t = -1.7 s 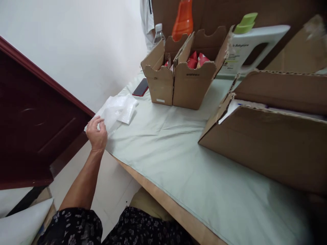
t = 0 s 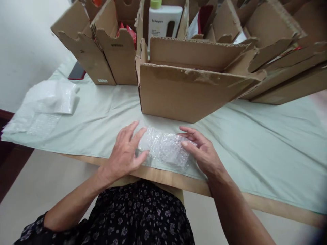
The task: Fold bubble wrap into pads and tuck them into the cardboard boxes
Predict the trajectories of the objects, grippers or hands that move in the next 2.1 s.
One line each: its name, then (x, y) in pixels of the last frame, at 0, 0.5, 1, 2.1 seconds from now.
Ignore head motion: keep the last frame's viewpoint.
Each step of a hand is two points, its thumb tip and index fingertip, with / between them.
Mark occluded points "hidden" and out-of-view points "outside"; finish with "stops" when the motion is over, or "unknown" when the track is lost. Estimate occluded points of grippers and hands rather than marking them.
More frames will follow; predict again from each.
clear bubble wrap sheet: (163, 146) (163, 154) (165, 152) (164, 149)
left hand: (146, 149)/(149, 129) (131, 143)/(132, 136) (130, 146)/(133, 135) (163, 147)/(165, 130)
right hand: (182, 141)/(179, 130) (190, 142)/(188, 147) (197, 130)/(201, 123) (168, 142)/(163, 129)

